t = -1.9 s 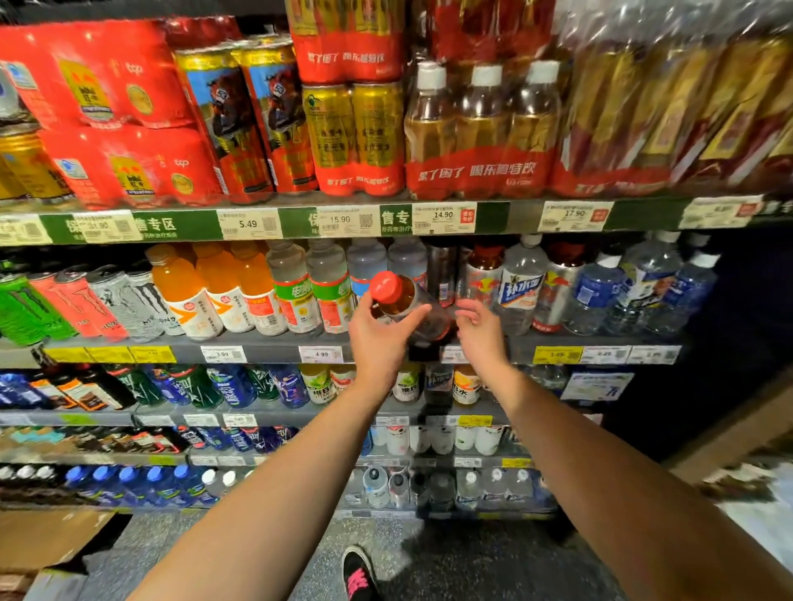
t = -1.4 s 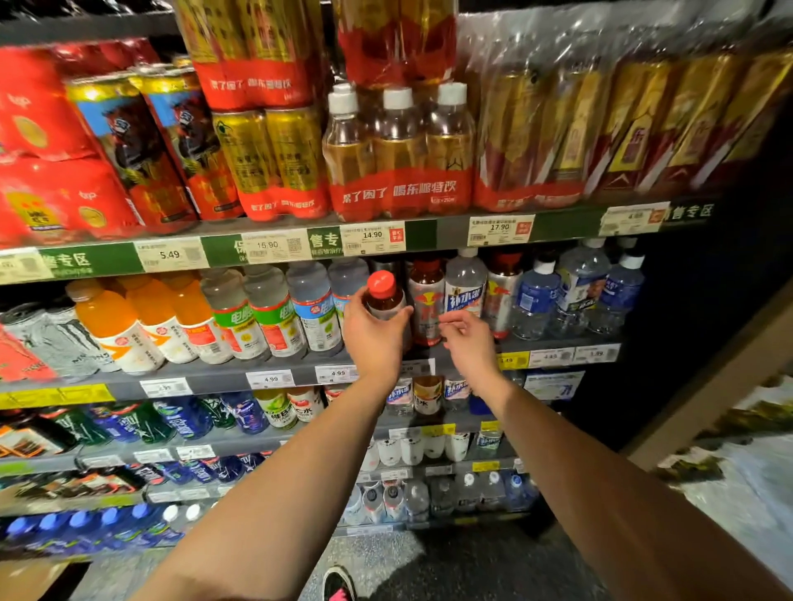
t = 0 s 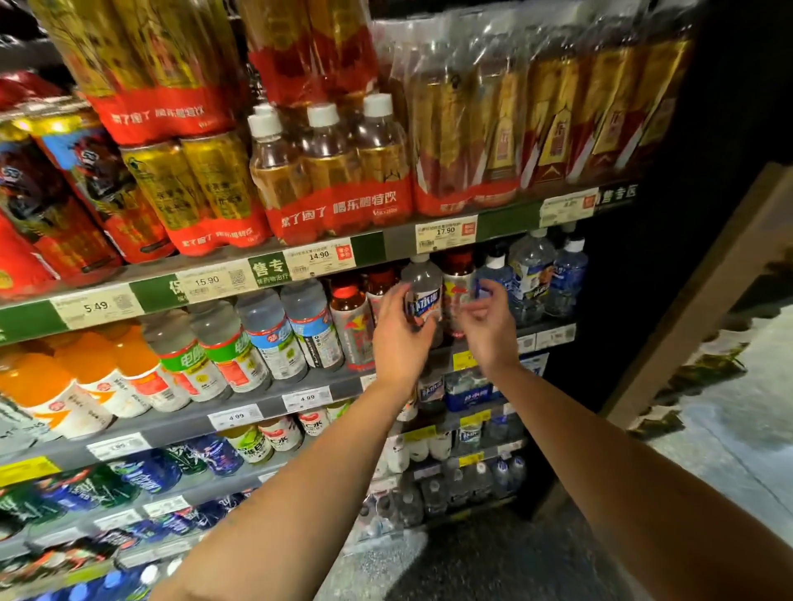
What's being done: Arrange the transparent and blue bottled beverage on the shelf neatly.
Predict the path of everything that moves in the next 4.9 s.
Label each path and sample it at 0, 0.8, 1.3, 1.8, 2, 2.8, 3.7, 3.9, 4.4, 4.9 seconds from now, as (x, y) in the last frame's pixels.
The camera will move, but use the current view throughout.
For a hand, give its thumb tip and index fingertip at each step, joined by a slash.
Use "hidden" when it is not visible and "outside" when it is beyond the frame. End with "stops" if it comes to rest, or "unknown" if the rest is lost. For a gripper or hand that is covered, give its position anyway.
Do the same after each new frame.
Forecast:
gray and red energy drink bottle: (458, 291) (462, 291) (455, 293) (450, 301) (426, 305) (422, 294) stops
clear bottle with blue and peach label: (424, 297) (426, 307) (426, 311) (402, 328) (390, 341) (458, 318) (469, 295) (467, 294) stops
blue-label Pocari Sweat bottle: (494, 279) (494, 279) (494, 279) (494, 279) (494, 279) (494, 279) (491, 292) (493, 295) (519, 295) (575, 289)
left hand: (434, 314)/(409, 284) (452, 305)/(414, 283) (457, 319)/(415, 289) (420, 325)/(373, 311) (403, 340)/(366, 324) (484, 317)/(436, 293) (480, 287)/(454, 273) (472, 290)/(452, 269) (464, 305)/(436, 274) (525, 300)/(517, 289)
right hand: (458, 307)/(476, 288) (454, 298)/(475, 267) (450, 312)/(463, 276) (438, 313)/(454, 283) (415, 315)/(432, 285) (478, 306)/(475, 297) (489, 300)/(506, 262) (489, 307)/(514, 270) (499, 308)/(531, 278) (551, 299)/(589, 276)

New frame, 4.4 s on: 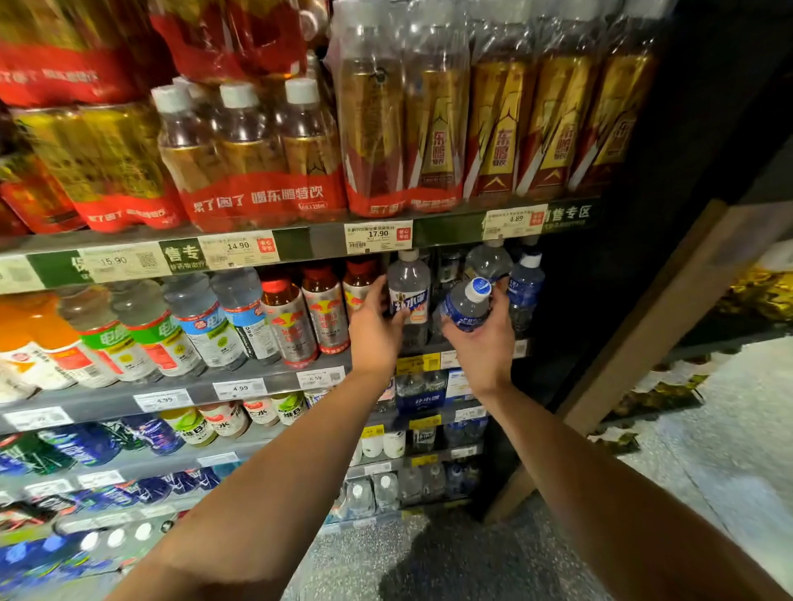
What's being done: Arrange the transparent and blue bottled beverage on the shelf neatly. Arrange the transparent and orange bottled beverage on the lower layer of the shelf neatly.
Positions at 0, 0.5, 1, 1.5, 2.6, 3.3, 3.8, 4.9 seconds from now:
blue-label Pocari Sweat bottle: (466, 307) (518, 308) (539, 318) (531, 313) (491, 296) (485, 296) (490, 303) (490, 303)
clear bottle with portrait label: (488, 264) (488, 264) (490, 278) (476, 282) (442, 287) (449, 308) stops
left hand: (407, 311)/(382, 276) (467, 313)/(460, 301) (515, 285)/(472, 269) (501, 290)/(465, 270) (475, 295)/(432, 270) (456, 320)/(441, 316) (387, 391)/(367, 384) (367, 431)/(343, 415)
right hand: (440, 319)/(478, 291) (489, 316)/(532, 296) (520, 327)/(552, 308) (519, 325)/(545, 305) (483, 308)/(511, 278) (493, 320)/(511, 288) (435, 378)/(439, 360) (373, 424)/(388, 402)

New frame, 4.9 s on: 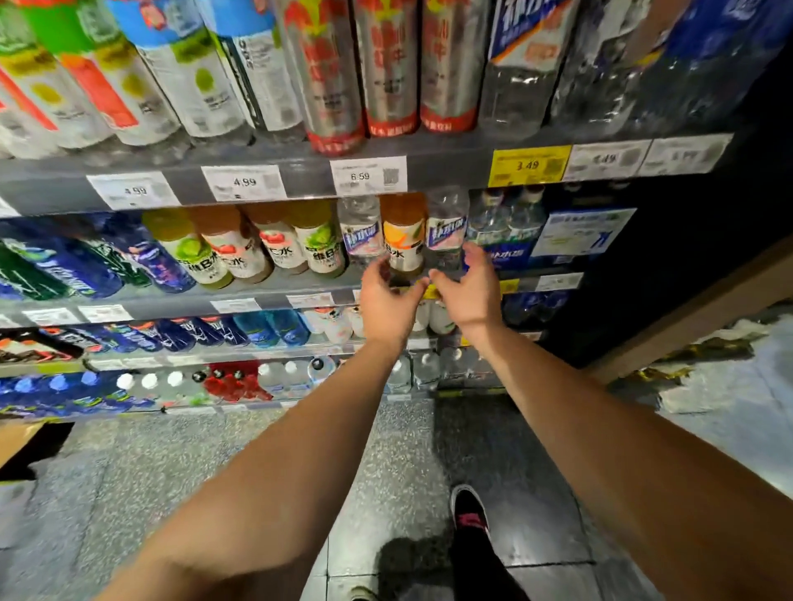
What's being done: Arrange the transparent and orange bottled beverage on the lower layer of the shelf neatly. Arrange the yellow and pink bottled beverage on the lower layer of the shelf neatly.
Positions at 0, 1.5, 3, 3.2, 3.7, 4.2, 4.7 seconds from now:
clear bottle with blue and pink label: (362, 233) (352, 230) (401, 227) stops
orange vitamin drink bottle: (403, 233) (394, 229) (477, 254) (472, 253) (363, 247) (332, 230) (325, 234)
left hand: (426, 280)/(391, 259) (378, 239)/(334, 229) (430, 240)/(389, 231) (413, 244)/(392, 234) (325, 261)/(319, 253) (309, 262)/(294, 248) (291, 275)/(278, 259)
right hand: (433, 273)/(456, 247) (384, 242)/(417, 226) (438, 263)/(485, 254) (431, 268)/(478, 253) (341, 265)/(389, 243) (327, 247)/(365, 232) (328, 253)/(375, 226)

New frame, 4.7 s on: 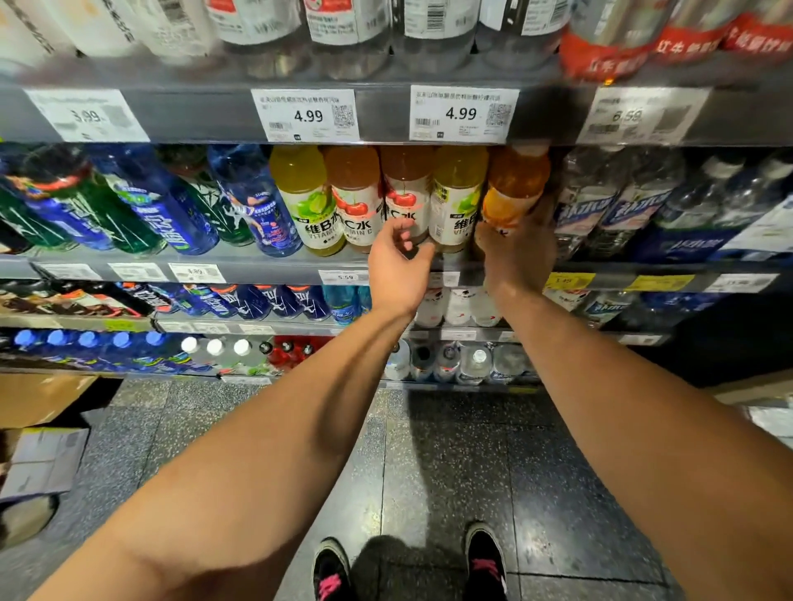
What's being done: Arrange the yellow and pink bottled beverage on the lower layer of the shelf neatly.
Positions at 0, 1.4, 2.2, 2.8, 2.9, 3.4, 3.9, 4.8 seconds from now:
yellow vitamin drink bottle: (456, 198) (459, 192) (503, 215) (445, 224) (404, 224) (343, 195) stops
pink vitamin drink bottle: (356, 198) (355, 196) (386, 197) (380, 189) stops
pink vitamin drink bottle: (406, 192) (406, 192) (406, 192) (406, 192) (406, 192) (406, 192) (406, 192) (429, 184)
left hand: (429, 247)/(415, 227) (373, 225)/(339, 198) (411, 212)/(376, 205) (333, 239)/(332, 223) (320, 237)/(315, 227) (355, 215)/(329, 209) (371, 207)/(328, 207) (368, 207)/(323, 203)
right hand: (479, 224)/(542, 194) (428, 218)/(482, 195) (451, 226)/(519, 212) (391, 243)/(450, 219) (360, 249)/(417, 217) (354, 214)/(378, 184) (381, 229)/(386, 199) (399, 201)/(453, 193)

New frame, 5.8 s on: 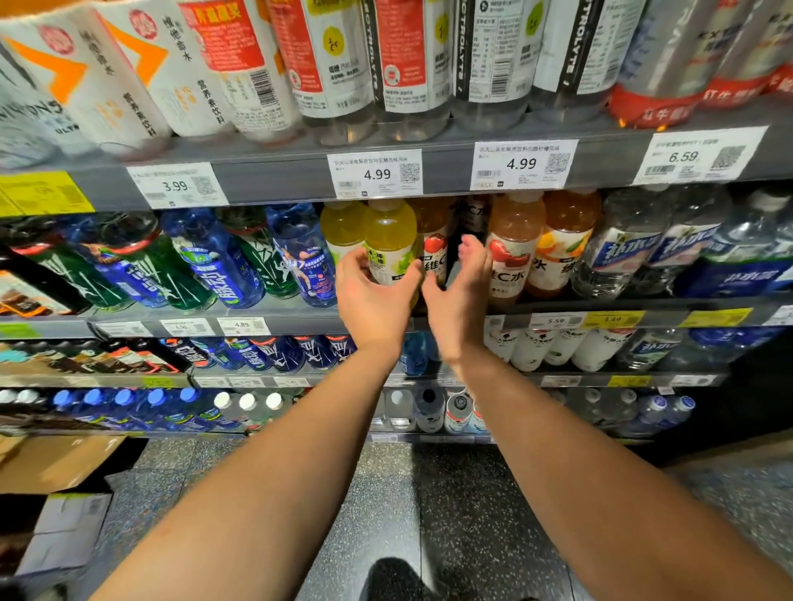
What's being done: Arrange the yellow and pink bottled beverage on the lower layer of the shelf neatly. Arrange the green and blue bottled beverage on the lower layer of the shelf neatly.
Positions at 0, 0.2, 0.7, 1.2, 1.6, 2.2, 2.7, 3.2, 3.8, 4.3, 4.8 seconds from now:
yellow vitamin drink bottle: (390, 245) (389, 248) (385, 249) (408, 239) stops
pink vitamin drink bottle: (432, 242) (432, 240) (440, 246) (460, 244) (462, 241) (462, 246) (464, 249) (467, 249) (448, 248) stops
yellow vitamin drink bottle: (343, 229) (343, 229) (343, 229) (343, 229) (343, 229) (343, 229) (347, 249) (368, 249) (344, 242) stops
dark blue sports drink bottle: (305, 254) (305, 254) (305, 254) (305, 254) (305, 254) (305, 254) (305, 254) (305, 254) (299, 258) (301, 257) (326, 247)
left hand: (416, 260)/(373, 254) (414, 262)/(372, 253) (410, 267)/(369, 253) (429, 253)/(390, 244) (440, 252)/(397, 246) (431, 264)/(390, 246) (377, 278)/(335, 267) (395, 285)/(357, 269) (262, 323)/(243, 303) (228, 290)/(216, 276) (258, 278)/(257, 258)
right hand: (431, 271)/(462, 242) (425, 273)/(444, 254) (414, 274)/(455, 252) (436, 271)/(475, 251) (444, 264)/(475, 251) (437, 268)/(490, 248) (446, 276)/(501, 264) (450, 279)/(499, 265) (278, 303)/(305, 294) (269, 282)/(294, 271) (281, 258)/(333, 238)

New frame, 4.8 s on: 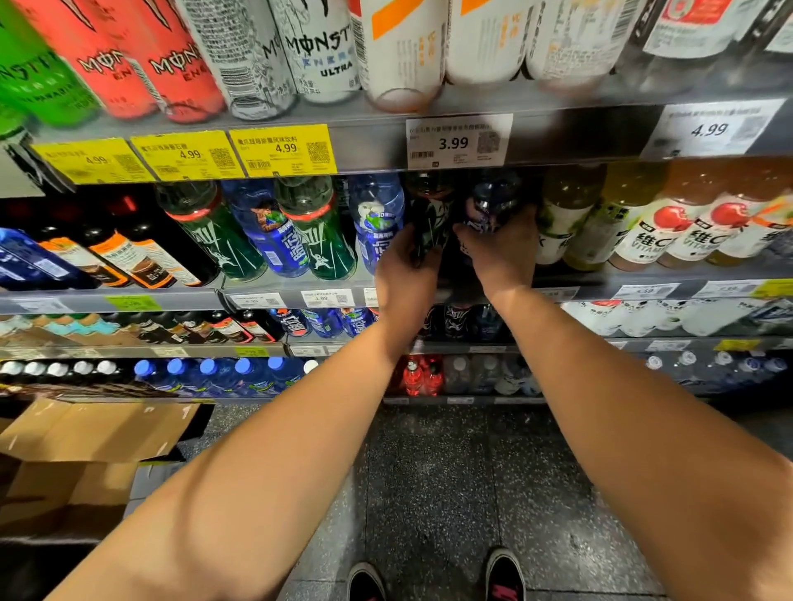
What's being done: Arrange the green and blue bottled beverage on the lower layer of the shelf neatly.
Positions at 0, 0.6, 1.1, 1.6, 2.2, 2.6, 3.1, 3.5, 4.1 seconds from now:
dark blue sports drink bottle: (489, 211) (571, 268) (592, 264) (592, 265) (539, 269) (547, 271) (537, 272) (489, 256) (450, 235)
green sports drink bottle: (429, 221) (431, 211) (464, 213) (504, 211) stops
left hand: (436, 246)/(425, 223) (456, 239)/(404, 219) (478, 231)/(435, 224) (471, 252)/(453, 226) (402, 238)/(351, 228) (406, 236)/(378, 230) (410, 247)/(382, 244) (398, 249)/(370, 232) (341, 234)/(304, 218)
right hand: (457, 224)/(507, 201) (520, 280)/(575, 259) (550, 277)/(586, 262) (546, 275)/(579, 261) (491, 281)/(532, 269) (498, 283)/(543, 267) (486, 283)/(529, 267) (442, 277)/(483, 253) (399, 257)/(446, 234)

